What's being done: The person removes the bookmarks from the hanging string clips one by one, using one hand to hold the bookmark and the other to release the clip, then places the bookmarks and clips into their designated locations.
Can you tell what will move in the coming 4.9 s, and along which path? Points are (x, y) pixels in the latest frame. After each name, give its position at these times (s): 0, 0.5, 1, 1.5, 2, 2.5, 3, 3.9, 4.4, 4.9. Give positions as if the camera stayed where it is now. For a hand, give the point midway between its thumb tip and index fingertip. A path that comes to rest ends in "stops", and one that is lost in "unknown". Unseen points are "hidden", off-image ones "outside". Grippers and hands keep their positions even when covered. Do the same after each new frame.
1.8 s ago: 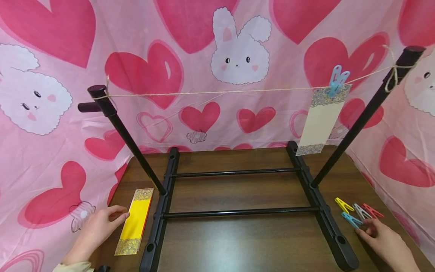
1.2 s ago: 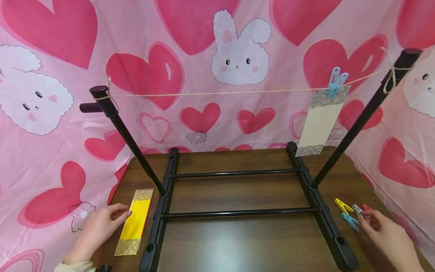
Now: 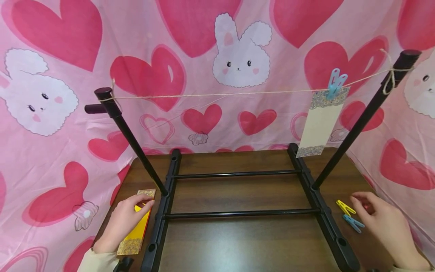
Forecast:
left hand: (150, 205) (161, 198) (173, 194) (182, 191) (190, 186) (200, 179) (208, 174) (227, 164) (239, 159) (249, 156)
right hand: (356, 202) (352, 194) (344, 187) (343, 181) (341, 178) (341, 171) (341, 164) (340, 152) (343, 143) (345, 136)

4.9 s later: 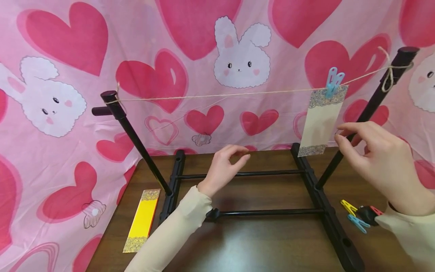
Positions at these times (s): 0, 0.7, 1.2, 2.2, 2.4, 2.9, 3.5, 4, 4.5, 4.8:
left hand: (249, 155) (264, 150) (277, 148) (296, 138) (301, 138) (309, 136) (311, 134) (307, 133) stops
right hand: (344, 134) (348, 120) (348, 110) (357, 81) (353, 78) (342, 76) (339, 72) (342, 74) (344, 77) (345, 76)

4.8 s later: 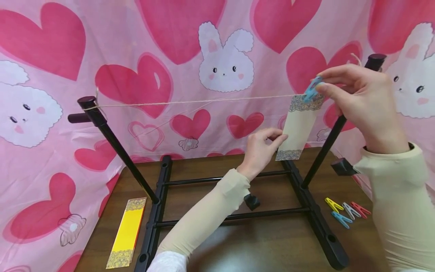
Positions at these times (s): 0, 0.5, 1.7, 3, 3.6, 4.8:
cream bookmark with patterned ends: (298, 127) (297, 128) (291, 130) (281, 141) (277, 146) (269, 153)
light blue clothespin: (313, 89) (310, 85) (303, 85) (309, 104) (311, 111) (316, 123)
left hand: (289, 136) (288, 137) (282, 140) (273, 150) (269, 155) (260, 162)
right hand: (323, 81) (322, 76) (318, 79) (323, 100) (325, 107) (330, 120)

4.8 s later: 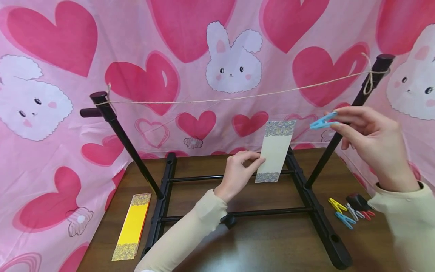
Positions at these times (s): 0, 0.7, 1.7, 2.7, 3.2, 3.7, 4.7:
cream bookmark with patterned ends: (275, 151) (267, 158) (251, 167) (241, 173) (234, 175) (229, 178) (213, 182)
light blue clothespin: (323, 122) (326, 130) (328, 141) (331, 149) (333, 154) (336, 158) (342, 166)
left hand: (266, 160) (258, 167) (243, 175) (233, 182) (226, 184) (222, 187) (207, 191)
right hand: (337, 119) (339, 127) (341, 140) (343, 148) (346, 153) (349, 157) (354, 165)

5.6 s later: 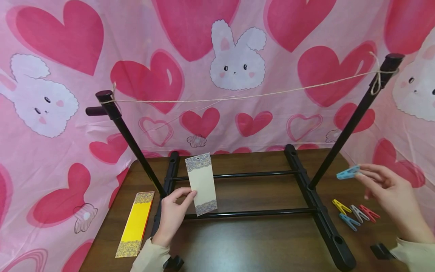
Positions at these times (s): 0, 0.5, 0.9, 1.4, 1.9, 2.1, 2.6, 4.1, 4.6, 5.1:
cream bookmark with patterned ends: (202, 184) (189, 185) (180, 187) (173, 190) (168, 194) (166, 195) (160, 197) (139, 208) (130, 209) (123, 211)
light blue clothespin: (348, 174) (349, 176) (349, 179) (349, 182) (352, 185) (353, 185) (353, 190) (354, 195) (356, 196) (356, 201)
left hand: (195, 193) (181, 194) (172, 195) (165, 198) (160, 202) (157, 204) (151, 206) (129, 218) (119, 219) (111, 220)
right hand: (361, 173) (362, 176) (363, 179) (361, 183) (363, 188) (363, 189) (364, 191) (365, 199) (367, 201) (367, 206)

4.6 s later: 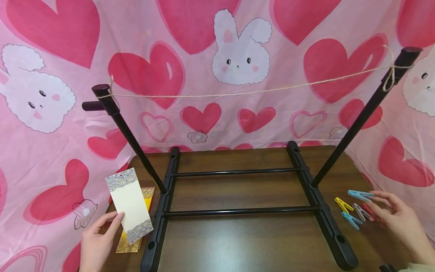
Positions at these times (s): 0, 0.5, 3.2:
cream bookmark with patterned ends: (130, 206) (123, 208) (135, 220)
light blue clothespin: (360, 196) (360, 200) (377, 229)
right hand: (371, 201) (371, 206) (392, 234)

